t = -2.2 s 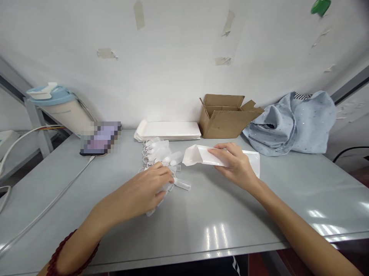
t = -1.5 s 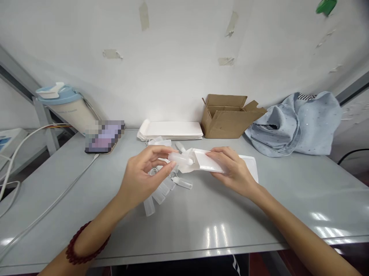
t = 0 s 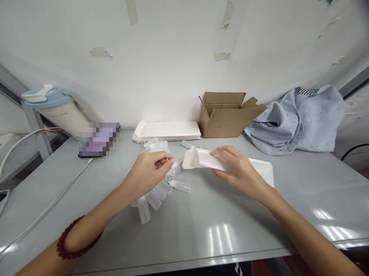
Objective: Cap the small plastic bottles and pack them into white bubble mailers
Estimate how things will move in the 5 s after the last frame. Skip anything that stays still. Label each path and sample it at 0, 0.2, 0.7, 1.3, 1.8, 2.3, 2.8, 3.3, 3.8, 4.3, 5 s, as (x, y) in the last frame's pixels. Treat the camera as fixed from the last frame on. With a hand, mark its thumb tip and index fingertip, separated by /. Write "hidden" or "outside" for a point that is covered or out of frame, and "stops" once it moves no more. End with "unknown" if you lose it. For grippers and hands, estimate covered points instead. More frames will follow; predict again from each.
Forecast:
white bubble mailer: (228, 165) (241, 159) (241, 159) (226, 174) (225, 174) (226, 175) (230, 175) (225, 173) (216, 182) (220, 168) (219, 181)
small translucent plastic bottle: (187, 145) (190, 144) (190, 133) (189, 163) hidden hidden hidden hidden hidden hidden hidden
left hand: (174, 159)/(175, 166) (184, 146)/(189, 147) (190, 137)/(193, 132) (190, 161)/(195, 163) (181, 159)/(187, 158) (188, 167)/(193, 163) (190, 170)/(195, 169) (181, 163)/(177, 155) (183, 168)/(183, 175) (189, 186)/(198, 173) (190, 176)/(193, 162)
right hand: (215, 168)/(209, 157) (222, 159)/(220, 150) (224, 156)/(223, 148) (211, 176)/(206, 161) (211, 176)/(205, 162) (210, 177)/(207, 160) (213, 178)/(209, 161) (214, 178)/(209, 160) (211, 184)/(192, 170) (211, 177)/(197, 165) (204, 193)/(193, 167)

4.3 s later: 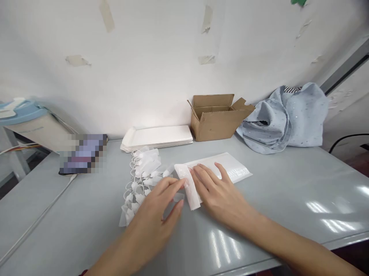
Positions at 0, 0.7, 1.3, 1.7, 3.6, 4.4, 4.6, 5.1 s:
white bubble mailer: (213, 175) (213, 189) (198, 187) (242, 194) (218, 167) (211, 184) (210, 192) (216, 189)
left hand: (181, 198)/(191, 182) (181, 187)/(184, 170) (178, 194)/(188, 179) (177, 200)/(188, 191) unknown
right hand: (204, 185)/(189, 173) (198, 203)/(184, 176) (208, 195)/(195, 154) (220, 196)/(208, 155) (218, 176)/(206, 160) (207, 194)/(193, 174) (205, 199)/(189, 180) (204, 195)/(190, 180)

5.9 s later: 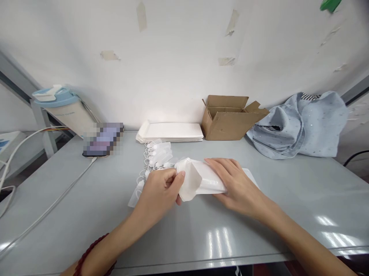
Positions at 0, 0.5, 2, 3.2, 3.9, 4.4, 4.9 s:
white bubble mailer: (216, 179) (228, 182) (231, 179) (227, 151) stops
white bubble mailer: (170, 130) (170, 130) (170, 130) (170, 130) (170, 130) (172, 130) (180, 159)
left hand: (184, 173)/(178, 192) (193, 178)/(195, 182) (189, 187)/(194, 194) (204, 155)/(201, 164) (182, 136)/(179, 138) (178, 134)/(181, 139) (206, 169)/(203, 171)
right hand: (214, 184)/(203, 163) (220, 183)/(201, 168) (225, 197)/(210, 196) (228, 158)/(218, 155) (221, 163)/(215, 161) (221, 159)/(216, 159) (223, 163)/(211, 158)

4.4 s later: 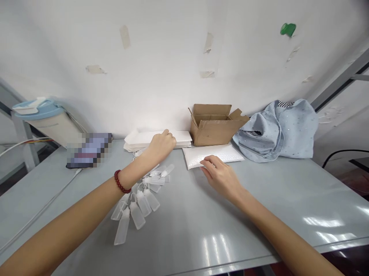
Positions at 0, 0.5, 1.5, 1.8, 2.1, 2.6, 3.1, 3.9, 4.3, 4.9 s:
white bubble mailer: (160, 138) (166, 168) (199, 183) (203, 192) (203, 190) (198, 196) (201, 185) (204, 187) (207, 186) (211, 183)
small translucent plastic bottle: hidden hidden hidden hidden hidden hidden (147, 165) (141, 160) (167, 176) hidden
left hand: (165, 142)/(168, 146) (188, 176)/(186, 178) (170, 188)/(176, 187) (177, 195)/(177, 201) (172, 189)/(171, 200) (173, 193)/(159, 202) (149, 169)/(147, 176) (141, 166)/(141, 155) (166, 180)/(166, 176) (167, 170)/(170, 179)
right hand: (205, 165)/(201, 165) (206, 169)/(195, 165) (190, 199)/(183, 168) (190, 209)/(179, 175) (191, 205)/(179, 176) (189, 208)/(175, 188) (194, 193)/(182, 182) (189, 195)/(183, 177) (190, 192)/(186, 173) (195, 183)/(193, 168)

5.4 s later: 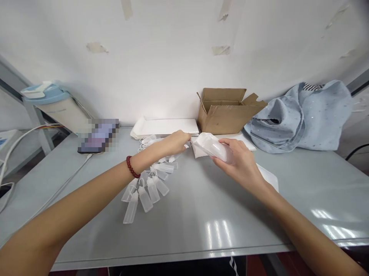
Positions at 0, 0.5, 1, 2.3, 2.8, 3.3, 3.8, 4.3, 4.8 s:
white bubble mailer: (236, 160) (225, 166) (218, 181) (216, 184) (224, 179) (223, 176) (222, 179) (218, 185) (217, 183)
small translucent plastic bottle: (187, 144) (178, 143) hidden hidden hidden hidden hidden hidden hidden
small translucent plastic bottle: hidden hidden (175, 154) (175, 157) (171, 154) (175, 172) (167, 168) hidden hidden
left hand: (185, 148)/(191, 147) (174, 140)/(173, 136) (175, 167)/(176, 167) (164, 159)/(165, 160) (159, 160)/(158, 165) (157, 171)/(157, 179) (159, 170)/(159, 177) (178, 182)/(176, 194) (174, 181)/(179, 187)
right hand: (215, 156)/(217, 144) (207, 168)/(207, 152) (198, 186)/(192, 169) (195, 183)/(191, 167) (199, 178)/(197, 163) (201, 176)/(197, 159) (200, 180)/(193, 163) (198, 188)/(187, 170) (201, 187)/(188, 169)

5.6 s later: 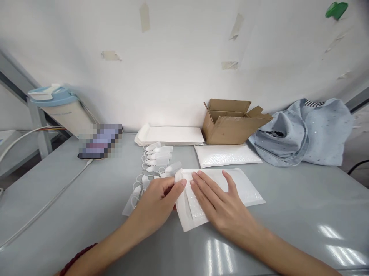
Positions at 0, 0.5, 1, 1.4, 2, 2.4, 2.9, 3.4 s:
white bubble mailer: (218, 195) (226, 188) (238, 204) (240, 192) (231, 153) stops
left hand: (186, 179)/(172, 199) (185, 198)/(199, 188) (187, 202)/(198, 195) (191, 196)/(199, 203) (210, 158)/(206, 159) (194, 149)/(191, 151) (181, 139)/(178, 141) (176, 136)/(177, 140)
right hand: (207, 197)/(193, 185) (219, 191)/(203, 182) (216, 212)/(197, 200) (217, 195)/(208, 189) (233, 162)/(226, 154) (242, 159)/(228, 156) (236, 162)/(231, 150) (240, 161)/(229, 154)

